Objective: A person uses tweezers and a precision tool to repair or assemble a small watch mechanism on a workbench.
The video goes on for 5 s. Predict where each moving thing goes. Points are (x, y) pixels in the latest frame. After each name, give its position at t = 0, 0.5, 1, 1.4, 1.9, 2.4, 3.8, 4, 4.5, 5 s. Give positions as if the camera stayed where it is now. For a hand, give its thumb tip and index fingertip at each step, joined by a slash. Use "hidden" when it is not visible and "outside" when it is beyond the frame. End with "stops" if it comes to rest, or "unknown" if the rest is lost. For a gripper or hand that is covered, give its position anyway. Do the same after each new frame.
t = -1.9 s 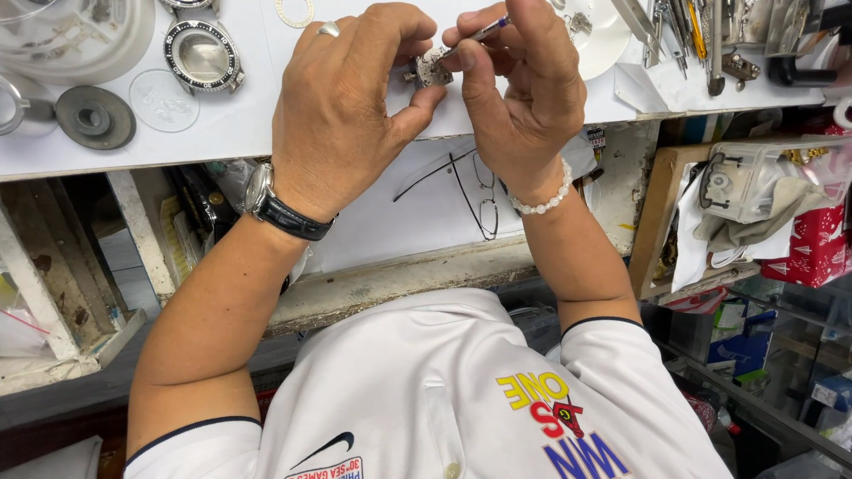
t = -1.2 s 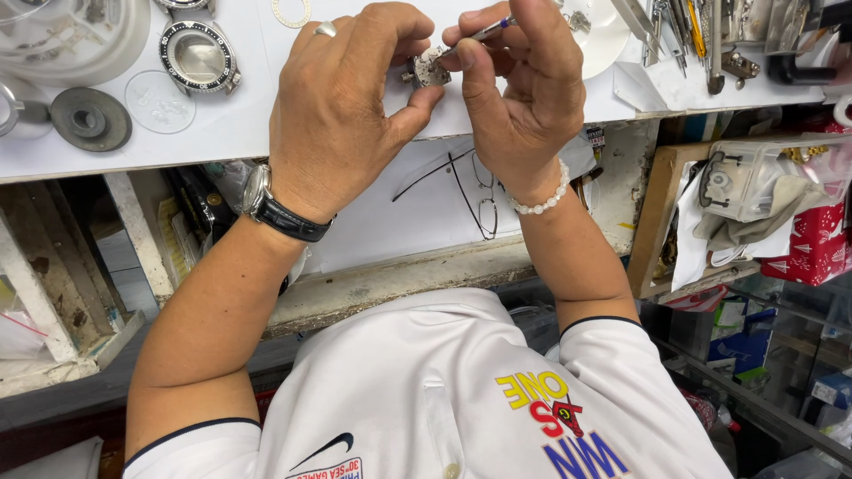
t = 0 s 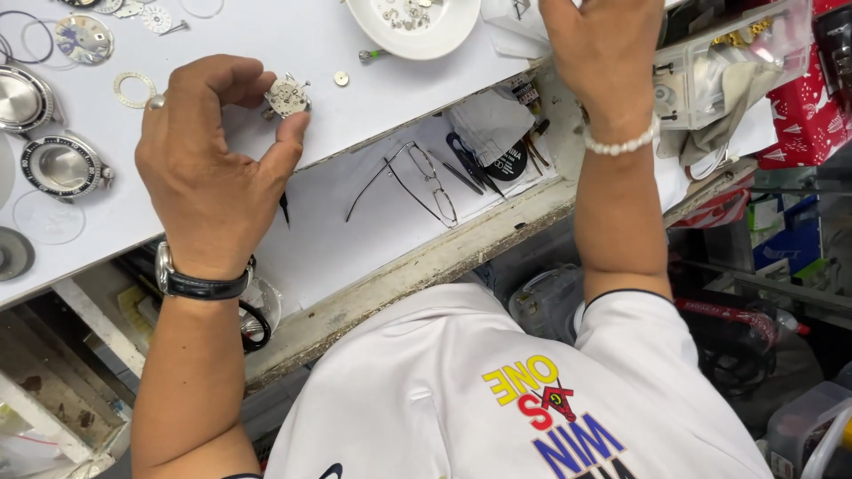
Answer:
watch movement in metal holder: (286, 96) (279, 97) (272, 96) (272, 99) (268, 96) (272, 102) stops
green-banded precision screwdriver: (377, 55) (377, 55) (377, 55) (379, 61) (384, 71) (315, 51) (285, 64) (281, 66) (276, 65) (284, 62)
left hand: (297, 110)/(249, 75) (295, 110)/(248, 77) (290, 102)/(244, 81) (287, 109)/(244, 80) (290, 103)/(240, 77) (289, 106)/(254, 89) (280, 113)/(253, 101) (278, 112)/(250, 108) (287, 113)/(251, 101) (288, 116)/(252, 98)

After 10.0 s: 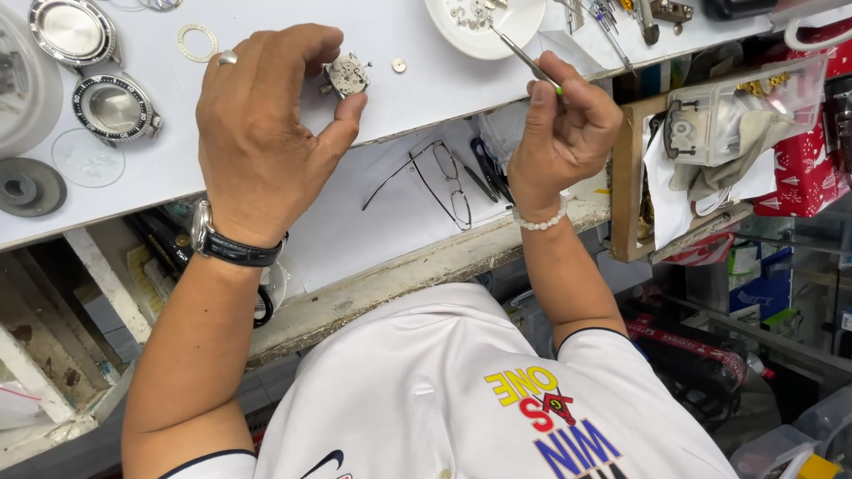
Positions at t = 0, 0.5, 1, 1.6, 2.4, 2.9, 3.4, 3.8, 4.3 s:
green-banded precision screwdriver: (530, 63) (541, 60) (527, 43) stops
steel tweezers: hidden hidden outside (427, 149) (494, 103) (487, 122) (401, 72) (402, 76) (415, 81)
left hand: (349, 92)/(329, 52) (357, 95)/(325, 38) (357, 101)/(321, 29) (348, 91)/(320, 25) (352, 93)/(321, 22) (343, 105)/(307, 64) (317, 87)/(308, 88) (288, 59)/(294, 105) (347, 73)/(347, 46)
right hand: (546, 89)/(571, 88) (539, 55)/(559, 40) outside (418, 150)/(421, 139) (485, 108)/(499, 94) (454, 103)/(446, 84) (376, 57)/(367, 59) (411, 43)/(378, 59) (380, 64)/(381, 78)

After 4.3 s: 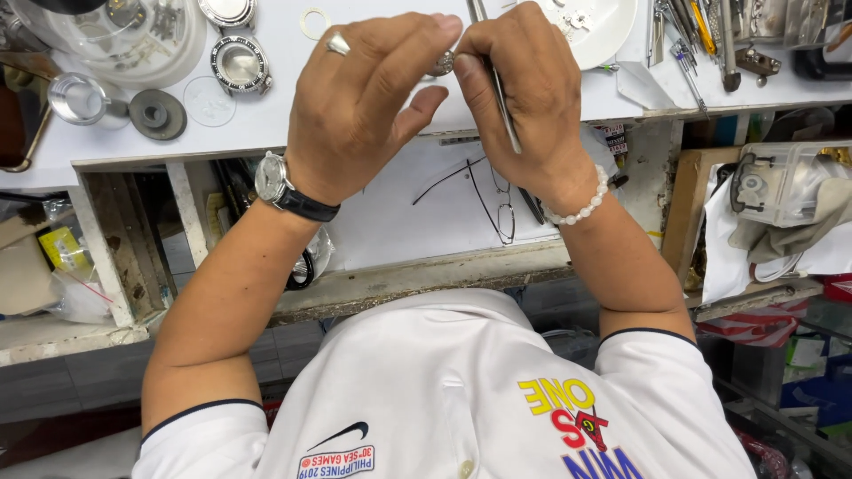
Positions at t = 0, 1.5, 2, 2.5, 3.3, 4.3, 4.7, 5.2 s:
steel tweezers: (495, 73) (510, 120) (472, 80) (466, 82) (460, 76) (553, 47) (594, 35) (606, 67)
left hand: (436, 63)/(444, 32) (439, 76)/(414, 13) (441, 77)/outside (443, 78)/(410, 20) (443, 76)/(409, 14) (440, 81)/(416, 21) (439, 74)/(413, 17) (440, 76)/outside
right hand: (468, 54)/(465, 69) (474, 200)/(494, 111) (489, 92)/(480, 64) (483, 96)/(478, 67) (483, 84)/(475, 67) (518, 58)/(508, 37) (606, 43)/(606, 35) (614, 79)/(618, 51)

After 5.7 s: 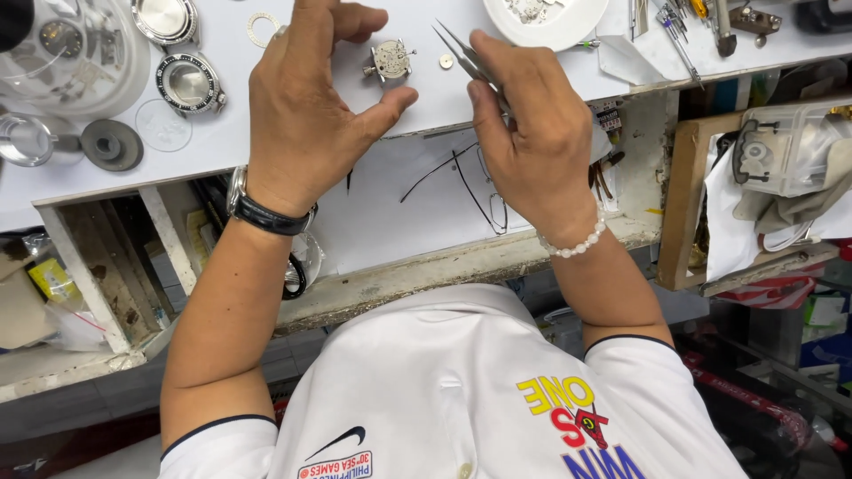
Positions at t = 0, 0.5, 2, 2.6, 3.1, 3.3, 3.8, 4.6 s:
green-banded precision screwdriver: (583, 45) (583, 45) (583, 45) (583, 45) (583, 45) (578, 42) (534, 81) (558, 65)
steel tweezers: (477, 69) (519, 111) (574, 93) outside hidden hidden hidden outside
left hand: (411, 92)/(355, 1) (399, 74)/(351, 23) (403, 75)/outside (405, 76)/outside (404, 77)/outside (404, 73)/(366, 0) (406, 77)/outside (410, 80)/outside
right hand: (484, 76)/(481, 37) (538, 104)/(522, 60) (546, 67)/(561, 46) outside unknown

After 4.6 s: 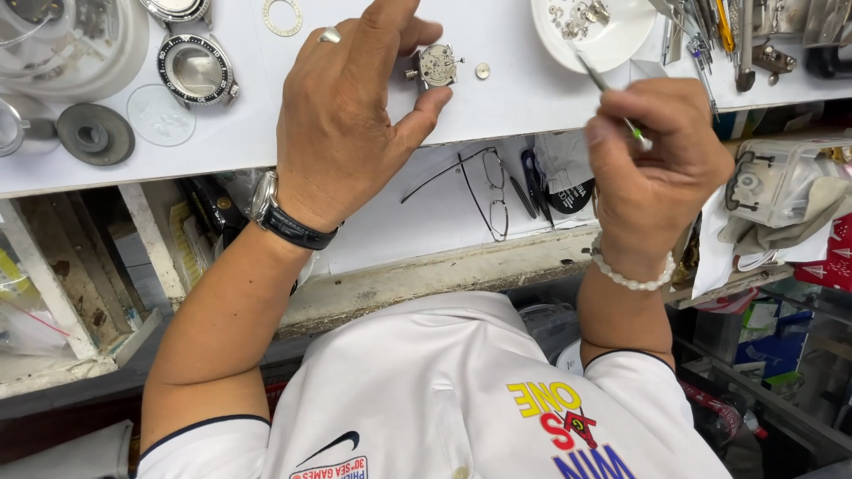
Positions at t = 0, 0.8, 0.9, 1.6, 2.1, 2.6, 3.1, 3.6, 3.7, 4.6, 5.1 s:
green-banded precision screwdriver: (610, 93) (501, 48) (498, 49) (484, 49) (485, 49) (476, 51) stops
right hand: (592, 108)/(610, 92) (498, 55)/(557, 6) (493, 56)/(552, 6) (490, 49)/(530, 9) (490, 52)/(535, 11) (479, 51)/(517, 13) (480, 55)/(517, 15) (495, 57)/(538, 13) (495, 57)/(537, 13) (487, 53)/(524, 15) (482, 54)/(517, 21)

